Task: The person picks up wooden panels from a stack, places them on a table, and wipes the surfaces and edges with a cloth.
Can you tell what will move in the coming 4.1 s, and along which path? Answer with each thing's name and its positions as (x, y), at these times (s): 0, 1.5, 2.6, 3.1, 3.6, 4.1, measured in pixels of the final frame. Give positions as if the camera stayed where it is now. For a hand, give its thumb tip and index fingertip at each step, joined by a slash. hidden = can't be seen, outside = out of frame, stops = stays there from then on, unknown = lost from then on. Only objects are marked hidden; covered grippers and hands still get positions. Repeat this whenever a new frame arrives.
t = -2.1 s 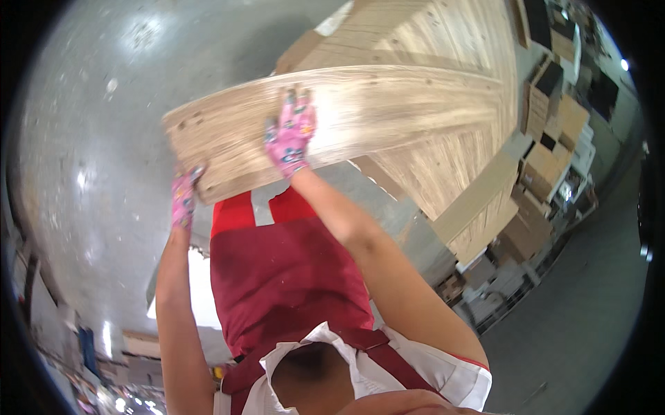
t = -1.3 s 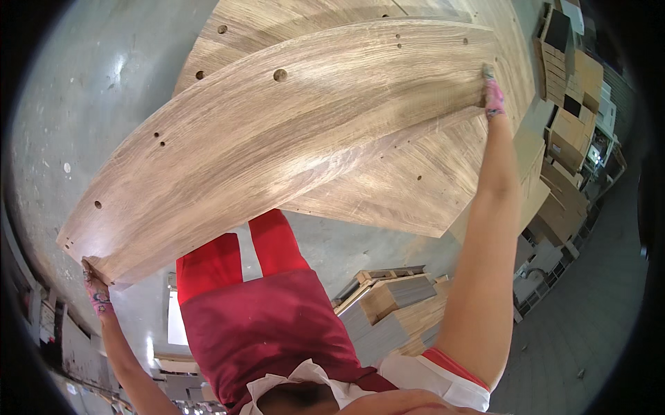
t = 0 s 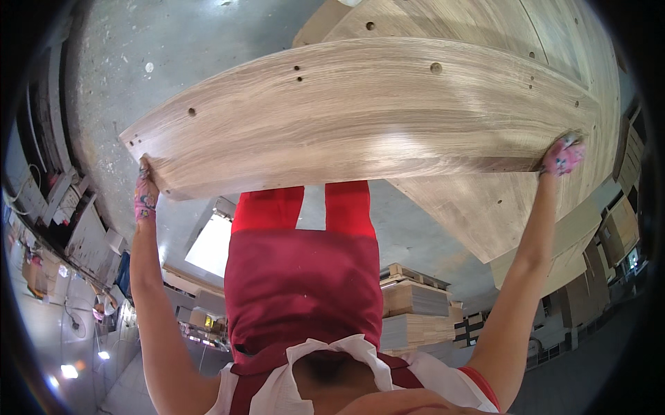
bunch of long wooden panels: (364, 114) (374, 131) (341, 142) (320, 171) (239, 275) (199, 233)
left hand: (139, 162)/(147, 156) (243, 119)/(246, 89) (229, 135)/(236, 105) (201, 188)/(198, 151) (158, 301)/(150, 265) (142, 267)/(125, 234)
right hand: (560, 133)/(581, 139) (317, 180)/(315, 168) (429, 194)/(432, 175) (426, 205)/(420, 179) (414, 266)/(387, 219) (379, 194)/(336, 134)

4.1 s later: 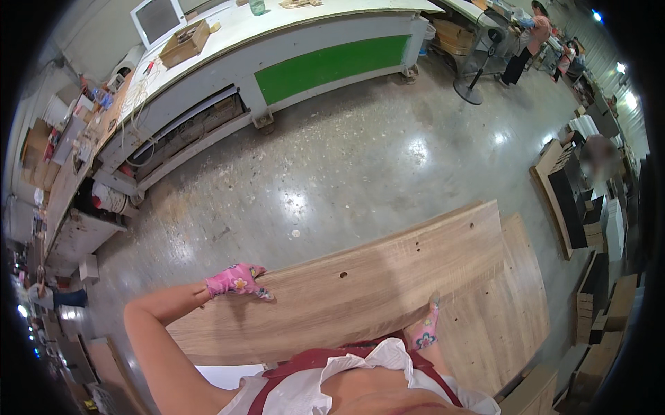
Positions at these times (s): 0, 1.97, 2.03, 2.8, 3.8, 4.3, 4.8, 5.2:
bunch of long wooden panels: (343, 301) (339, 262) (338, 262) outside (305, 245) (304, 237) (320, 235) (330, 233)
left hand: (267, 295)/(264, 273) (259, 260)/(250, 230) (258, 257)/(250, 227) (134, 380)/(127, 370) (149, 250)/(149, 250) (156, 225)/(151, 208) (397, 171)/(397, 153) (400, 179)/(396, 165)
right hand: (438, 297)/(418, 288) (434, 267)/(425, 255) (431, 267)/(423, 255) outside (429, 270)/(418, 286) (428, 270)/(415, 269) (416, 271)/(421, 284) (423, 280)/(422, 287)

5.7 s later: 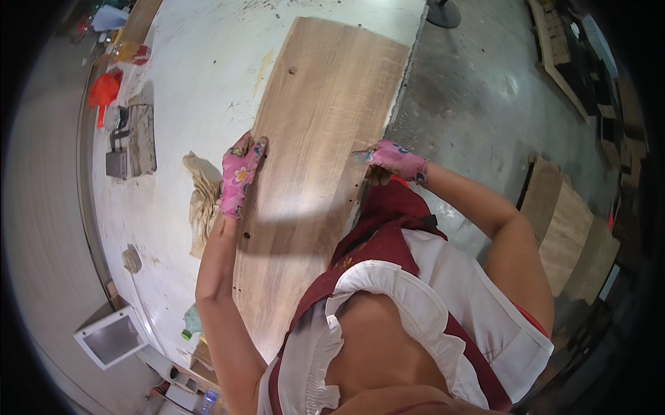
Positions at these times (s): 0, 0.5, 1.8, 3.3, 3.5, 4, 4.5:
bunch of long wooden panels: (291, 228) (294, 215) (302, 222) (289, 231) stops
stained beige cloth: (204, 199) (204, 199) (196, 155) (207, 148) stops
left hand: (261, 142)/(252, 134) (267, 136)/(251, 121) (264, 354)/(263, 352) (255, 356)/(262, 355) (249, 356)/(259, 354) (249, 352)/(260, 352) (258, 354)/(253, 358)
right hand: (362, 158)/(368, 172) (385, 140)/(380, 145) (198, 178)/(176, 167) (332, 35)/(345, 25) (339, 26)/(350, 29) (342, 20)/(357, 26) (336, 26)/(345, 13)

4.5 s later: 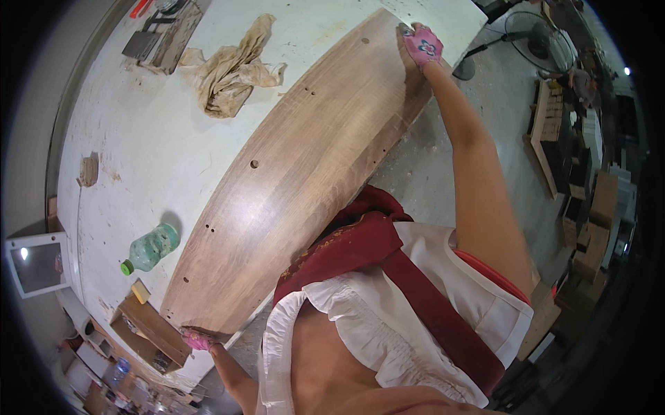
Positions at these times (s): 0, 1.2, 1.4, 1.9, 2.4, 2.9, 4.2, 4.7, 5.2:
bunch of long wooden panels: (291, 187) (309, 159) (315, 141) (317, 147) (318, 146) (309, 146) (321, 141) (294, 177) (294, 177)
stained beige cloth: (234, 74) (296, 16) (418, 7) (479, 42) (450, 59) outside (491, 124) (347, 4) (184, 130)
left hand: (190, 328)/(183, 332) (247, 182)/(235, 162) (248, 177)/(236, 160) (244, 179)/(234, 162) (244, 177)/(233, 161) (245, 184)/(234, 164) (245, 176)/(234, 157) (238, 175)/(215, 165) (279, 193)/(272, 167)
right hand: (407, 31)/(415, 26) (278, 18)/(277, 12) (404, 0)/outside (485, 25)/(492, 14) (471, 69)/(467, 67) (305, 25)/(288, 16) (507, 113)/(507, 113) (347, 24)/outside (274, 124)/(260, 119)

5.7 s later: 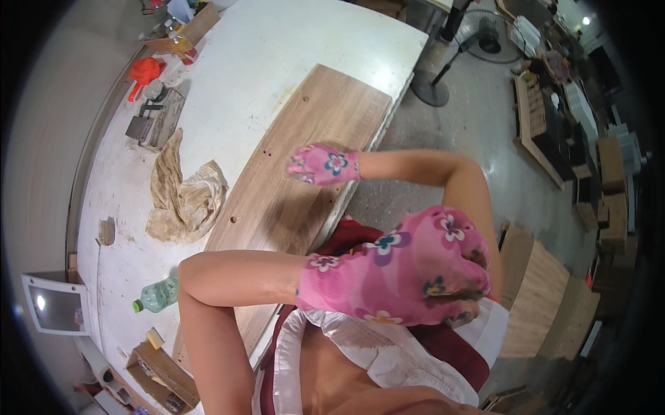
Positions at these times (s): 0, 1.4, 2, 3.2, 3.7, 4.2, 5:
stained beige cloth: (184, 197) (184, 197) (184, 197) (212, 204) (274, 200) (265, 207) (259, 224)
green-capped plastic bottle: (159, 296) (159, 296) (159, 296) (159, 296) (159, 296) (164, 283) (128, 266)
left hand: (459, 310)/(488, 289) (508, 311)/(546, 281) (279, 218)/(274, 197) (243, 211)/(213, 190) (195, 275)/(168, 289) (145, 285)/(140, 285) (150, 269)/(127, 255)
right hand: (302, 179)/(292, 171) (328, 185)/(316, 185) (342, 170)/(327, 166) (292, 190)/(287, 156) (278, 180)/(269, 159) (278, 196)/(264, 171) (262, 235)/(250, 211)

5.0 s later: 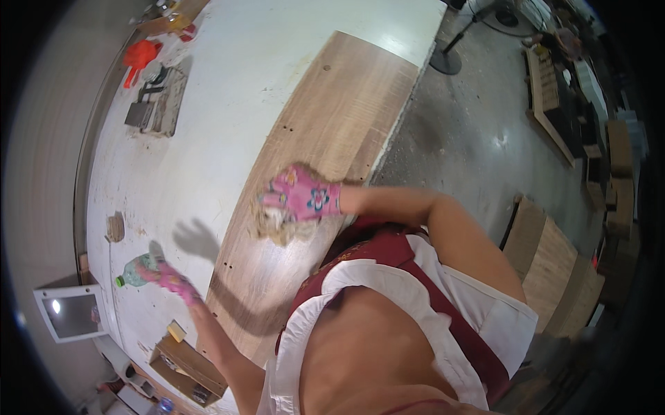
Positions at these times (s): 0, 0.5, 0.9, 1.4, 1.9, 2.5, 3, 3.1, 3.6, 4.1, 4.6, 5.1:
bunch of long wooden panels: (291, 202) (293, 205) (289, 204) (285, 193) (297, 195) (305, 197) (305, 197) (305, 197) (305, 197) (305, 197) (305, 197) hidden
stained beige cloth: (281, 213) (445, 75) (392, 154) (388, 146) (393, 148) (378, 158) (180, 213) (177, 218) (210, 234) (210, 234) hidden hidden
left hand: (166, 274)/(138, 263) (248, 229)/(229, 214) (267, 151)/(260, 139) (284, 115)/(280, 116) (284, 117)/(267, 111) (356, 187)/(341, 161) (192, 232)/(182, 225) (185, 230)/(172, 227) (278, 161)/(267, 138) (424, 200)/(436, 191) (529, 236)/(526, 230) (529, 209)/(523, 210)
right hand: (283, 222)/(267, 197) (460, 74)/(462, 63) (392, 137)/(391, 126) (375, 126)/(378, 126) (381, 127)/(376, 125) (381, 154)/(366, 128) (359, 189)/(342, 169) (367, 181)/(352, 165) (390, 194)/(383, 176) (427, 240)/(427, 224) (524, 265)/(520, 257) (519, 297)/(519, 292)

